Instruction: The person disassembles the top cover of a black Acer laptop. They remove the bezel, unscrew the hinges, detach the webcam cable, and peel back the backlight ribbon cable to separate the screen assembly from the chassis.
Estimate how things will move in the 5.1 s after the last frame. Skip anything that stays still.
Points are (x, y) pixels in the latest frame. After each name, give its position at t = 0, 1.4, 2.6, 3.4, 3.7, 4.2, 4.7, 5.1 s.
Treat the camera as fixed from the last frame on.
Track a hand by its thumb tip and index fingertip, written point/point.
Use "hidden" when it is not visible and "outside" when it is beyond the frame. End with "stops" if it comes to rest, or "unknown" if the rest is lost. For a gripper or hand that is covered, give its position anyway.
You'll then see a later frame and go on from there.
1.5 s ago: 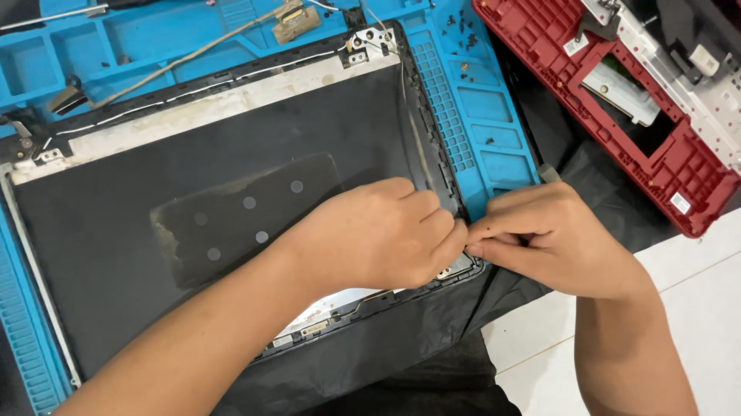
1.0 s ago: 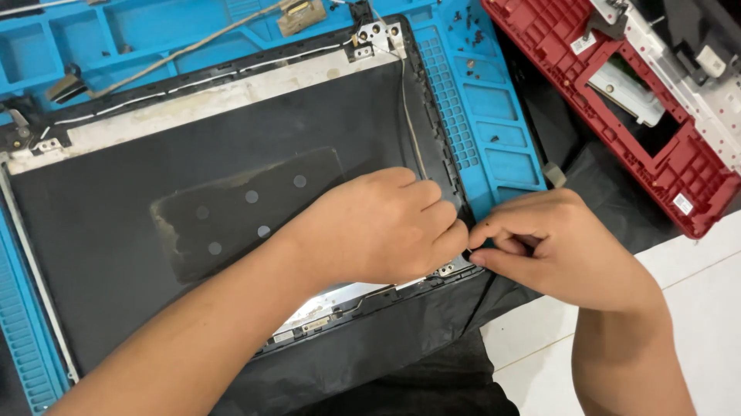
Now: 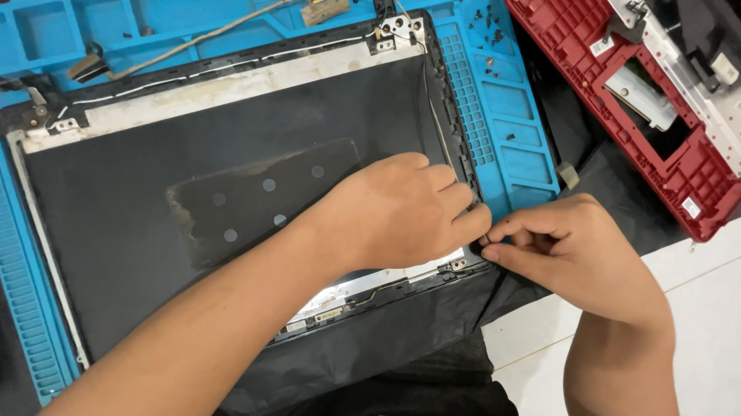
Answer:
beige display and webcam cable: (431, 104) (427, 111) (428, 106) (423, 107) (444, 109) (422, 119) (418, 123) (431, 132)
left hand: (456, 227)/(462, 218) (453, 217)/(455, 214) (463, 226)/(442, 216) (458, 222)/(433, 218) (461, 220)/(475, 210) (459, 245)/(467, 231) (434, 245)/(422, 244) (438, 303)/(463, 254)
right hand: (493, 254)/(495, 246) (491, 251)/(499, 249) (481, 246)/(489, 240) (476, 237)/(484, 233) (496, 240)/(513, 240) (501, 257)/(490, 244) (492, 266)/(485, 255) (493, 269)/(496, 254)

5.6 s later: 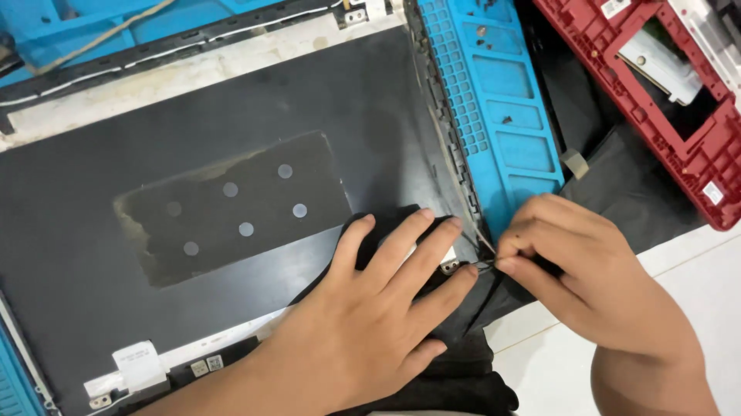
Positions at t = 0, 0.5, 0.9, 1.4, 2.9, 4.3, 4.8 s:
beige display and webcam cable: (431, 116) (448, 111) (455, 106) (448, 116) (451, 116) (438, 152) (432, 160)
left hand: (446, 352)/(465, 266) (449, 323)/(457, 256) (430, 299)/(434, 253) (427, 296)/(435, 257) (407, 286)/(420, 267) (349, 393)/(340, 333) (345, 383)/(337, 329)
right hand: (501, 264)/(507, 259) (509, 240)/(504, 224) (481, 277)/(474, 260) (463, 276)/(471, 271) (464, 273)/(461, 263) (409, 306)/(394, 294) (385, 305)/(374, 294)

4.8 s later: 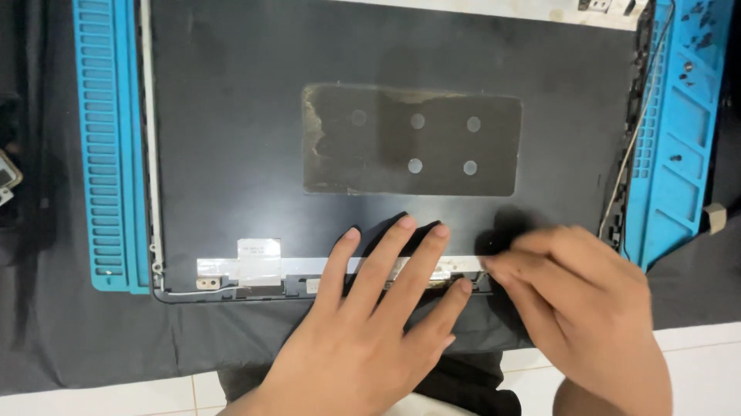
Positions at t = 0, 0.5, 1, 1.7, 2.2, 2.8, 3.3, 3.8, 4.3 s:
beige display and webcam cable: (636, 133) (628, 136) (640, 138) (646, 137) (691, 158) outside outside (555, 98) (503, 91)
left hand: (445, 336)/(453, 280) (443, 340)/(442, 284) (440, 325)/(444, 284) (429, 322)/(450, 278) (455, 339)/(459, 285) (458, 361)/(458, 307) (465, 356)/(458, 292) (457, 344)/(465, 309) (433, 229)/(436, 176)
right hand: (501, 271)/(497, 257) (486, 292)/(491, 269) (485, 271)/(488, 259) (488, 277)/(496, 268) (616, 300)/(629, 306) outside outside (638, 181)/(669, 143) outside

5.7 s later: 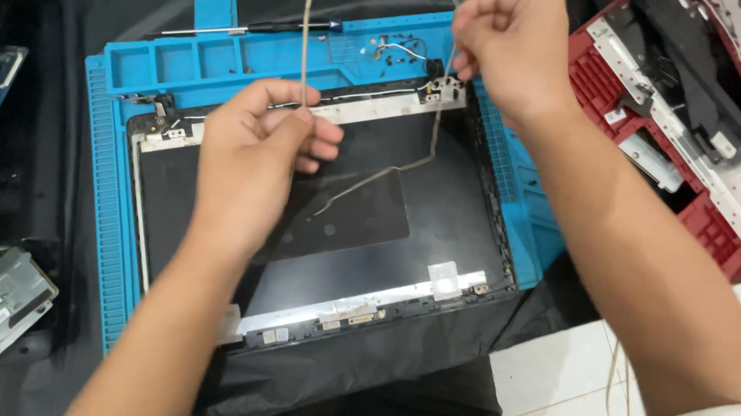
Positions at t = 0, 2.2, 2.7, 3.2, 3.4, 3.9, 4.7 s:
beige display and webcam cable: (438, 121) outside stops
black screwdriver with blue cap: (248, 29) (248, 29) (248, 29) outside (293, 5) (409, 32) (361, 71)
right hand: (455, 31)/(455, 33) (343, 140)/(340, 124) (336, 123)/(336, 107) (361, 70)/(372, 26) (380, 23)/outside outside (426, 27)/(416, 40)

